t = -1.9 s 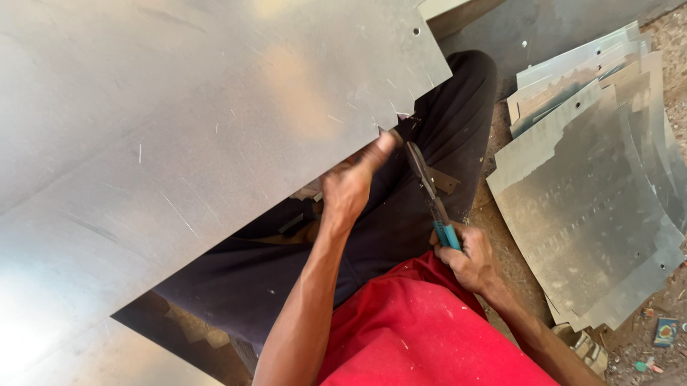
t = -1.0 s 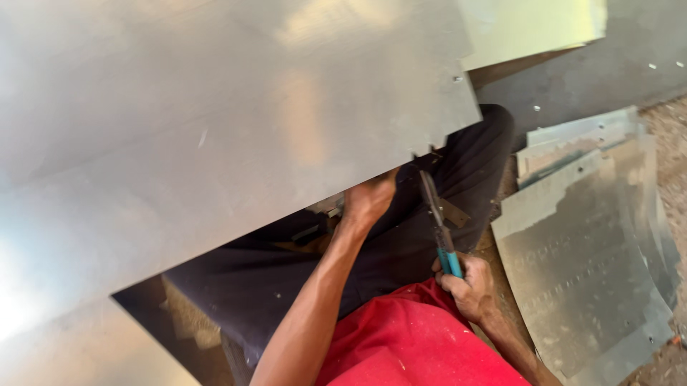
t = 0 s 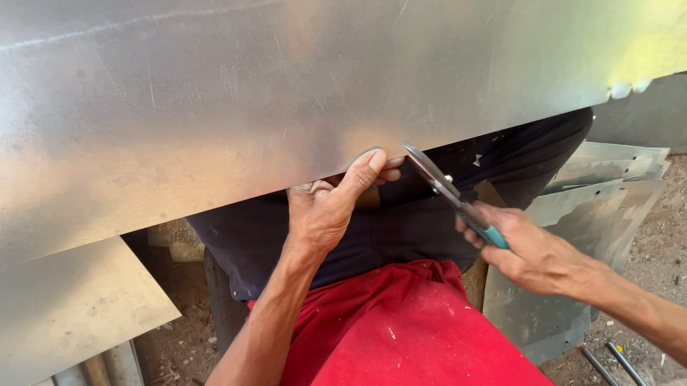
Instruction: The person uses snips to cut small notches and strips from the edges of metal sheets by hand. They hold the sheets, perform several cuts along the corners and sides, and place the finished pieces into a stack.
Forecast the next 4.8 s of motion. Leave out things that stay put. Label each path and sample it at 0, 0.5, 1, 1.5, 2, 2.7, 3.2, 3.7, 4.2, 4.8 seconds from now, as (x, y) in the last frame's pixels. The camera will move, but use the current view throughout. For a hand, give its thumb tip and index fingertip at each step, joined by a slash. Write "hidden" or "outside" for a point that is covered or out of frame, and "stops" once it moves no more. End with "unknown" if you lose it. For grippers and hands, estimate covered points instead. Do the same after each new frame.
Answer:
teal-handled tin snips: (456, 199) (436, 209) (454, 197) (499, 222) (365, 220) (362, 245) (373, 231) (426, 221) (440, 195) (455, 262)
large plain metal sheet: (290, 91) (280, 81) (290, 74) (258, 101) (214, 146) (170, 204) (176, 215) (237, 160) (235, 153) (204, 147)
left hand: (375, 160)/(381, 151) (418, 146)/(413, 135) (428, 137)/(425, 132) (450, 146)/(449, 136) outside/(23, 281) (235, 254)/(246, 238) (232, 258)/(242, 240) (391, 188)/(393, 168) (382, 179)/(383, 159) (369, 191)/(354, 168)
right hand: (481, 252)/(464, 232) (423, 289)/(405, 253) (451, 251)/(454, 245) (484, 275)/(471, 265) (403, 261)/(397, 255) (424, 285)/(387, 257) (420, 250)/(414, 239) (418, 296)/(408, 279) (452, 246)/(447, 226) (491, 305)/(504, 286)

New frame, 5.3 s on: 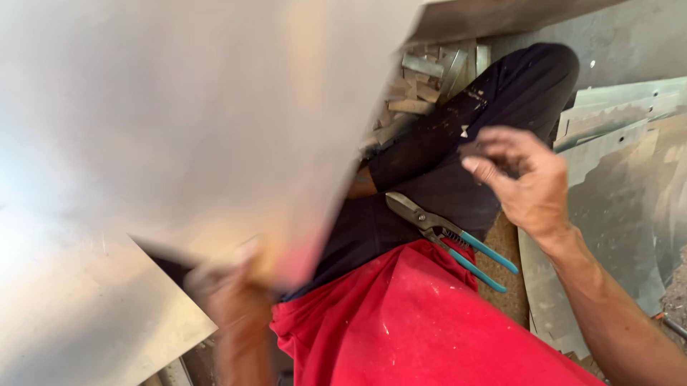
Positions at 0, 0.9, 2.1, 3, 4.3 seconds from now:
teal-handled tin snips: (440, 231) (440, 231) hidden (528, 235) (413, 224)
large plain metal sheet: (193, 118) (250, 59) (265, 86) (443, 77) (290, 127)
left hand: (245, 248)/(229, 261) (377, 178)/(378, 182) (379, 188)/(376, 187) (538, 153)/(537, 156) (315, 233)/(313, 223)
right hand: (466, 161)/(476, 140) (446, 221)/(429, 208) (439, 266)/(420, 262) (532, 306)/(503, 270) (464, 275)/(419, 245)

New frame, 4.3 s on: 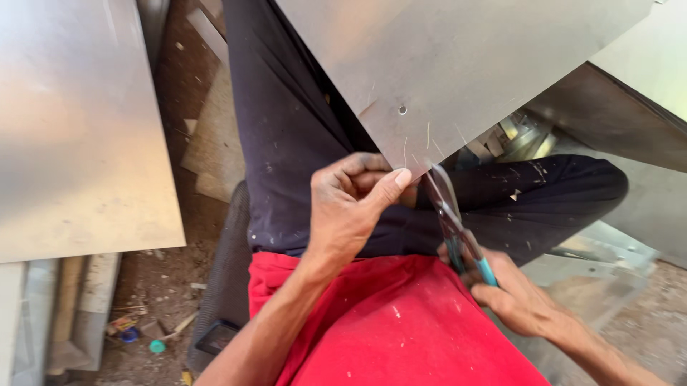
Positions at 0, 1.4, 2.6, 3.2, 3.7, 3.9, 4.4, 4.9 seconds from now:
teal-handled tin snips: (453, 225) (449, 201) (451, 177) (508, 228) (550, 256) (540, 253) (546, 236) (494, 210)
large plain metal sheet: (451, 59) (408, 61) (411, 54) (424, 57) (486, 93) (493, 95) (460, 76) (410, 67)
left hand: (399, 170)/(395, 162) (426, 217)/(423, 214) (340, 173)/(353, 151) (453, 165)/(451, 156) (578, 213)/(575, 205) (586, 211)/(583, 205) (547, 205)/(548, 197) (456, 172)/(454, 166)
right hand: (476, 293)/(441, 248) (478, 253)/(474, 247) (500, 217)/(477, 199) (500, 291)/(474, 264) (505, 307)/(497, 262) (502, 301)/(494, 270) (490, 277)/(484, 266) (506, 260)/(491, 242)

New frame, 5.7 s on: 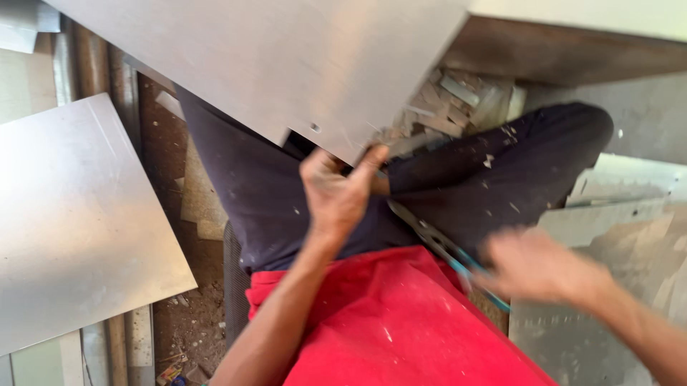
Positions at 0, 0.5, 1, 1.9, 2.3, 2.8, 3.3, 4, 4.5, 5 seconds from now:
teal-handled tin snips: (440, 244) (445, 267) stops
large plain metal sheet: (301, 59) (292, 64) (292, 64) (307, 47) outside outside hidden hidden hidden hidden
large metal sheet with round dimple: (590, 16) (590, 16) (590, 16) (590, 16) outside (615, 29) (483, 58) (378, 48) stops
left hand: (380, 150)/(371, 144) (375, 217)/(368, 176) (293, 214)/(280, 174) (342, 177)/(346, 162) outside outside/(442, 16) (433, 164)/(433, 171) (393, 164)/(396, 139) (391, 204)/(428, 149) (435, 198)/(452, 170)
right hand: (468, 276)/(498, 268) (318, 122)/(317, 122) (334, 111)/(337, 110) (366, 229)/(366, 214) (348, 164)/(328, 153) (568, 264)/(560, 270) outside (432, 166)/(454, 161) (520, 179)/(505, 175) (538, 251)/(532, 239)

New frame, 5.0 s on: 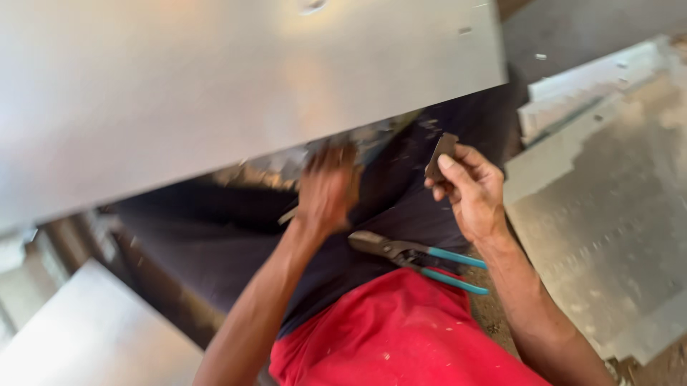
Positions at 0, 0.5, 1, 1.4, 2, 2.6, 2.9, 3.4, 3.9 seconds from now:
teal-handled tin snips: (413, 257) (413, 257) (413, 257) (413, 257) (413, 257) (465, 232) (440, 185) (411, 176) (452, 169)
large metal sheet with round dimple: (236, 80) (236, 80) (236, 80) (236, 80) (236, 80) (259, 133) (257, 153) (266, 166) (241, 142)
small brown metal template: (441, 157) (513, 145) (409, 176) (446, 173) (492, 170) (468, 163) stops
left hand: (360, 168)/(355, 138) (394, 126)/(458, 82) (414, 127)/(457, 76) (403, 137)/(455, 86) (397, 139)/(449, 89) (325, 189)/(328, 200) (309, 222)/(296, 209) (318, 216)/(327, 209) (344, 160)/(355, 163)
right hand: (446, 159)/(439, 152) (529, 139)/(540, 124) (471, 154)/(476, 142) (559, 126)/(539, 112) (491, 156)/(499, 144) (487, 254)/(480, 244) (479, 223)/(458, 211) (461, 196)/(440, 191) (479, 228)/(450, 212)

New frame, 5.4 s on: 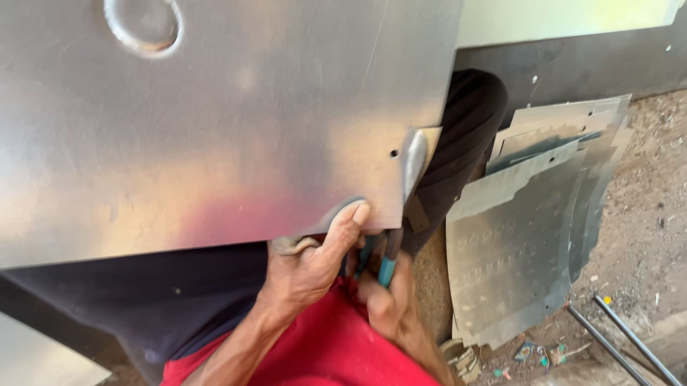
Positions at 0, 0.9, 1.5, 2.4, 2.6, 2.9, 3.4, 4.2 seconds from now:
teal-handled tin snips: (397, 220) (456, 227) (487, 234) (457, 208) (445, 234) (425, 257) (329, 240) (309, 246)
large metal sheet with round dimple: (215, 118) (213, 87) (219, 72) (335, 63) (286, 81) (164, 147) (148, 163) (135, 173)
left hand: (357, 217)/(362, 217) (392, 158)/(392, 135) (342, 177)/(352, 169) (477, 160)/(474, 151) (451, 165)/(451, 161) (246, 228)/(246, 226) (221, 257)/(200, 239) (227, 293)/(204, 247)
right hand: (368, 281)/(355, 255) (424, 277)/(415, 267) (442, 277)/(432, 263) (420, 270)/(407, 255) (418, 297)/(399, 277) (467, 294)/(429, 254) (405, 263)/(367, 227) (386, 256)/(386, 241)

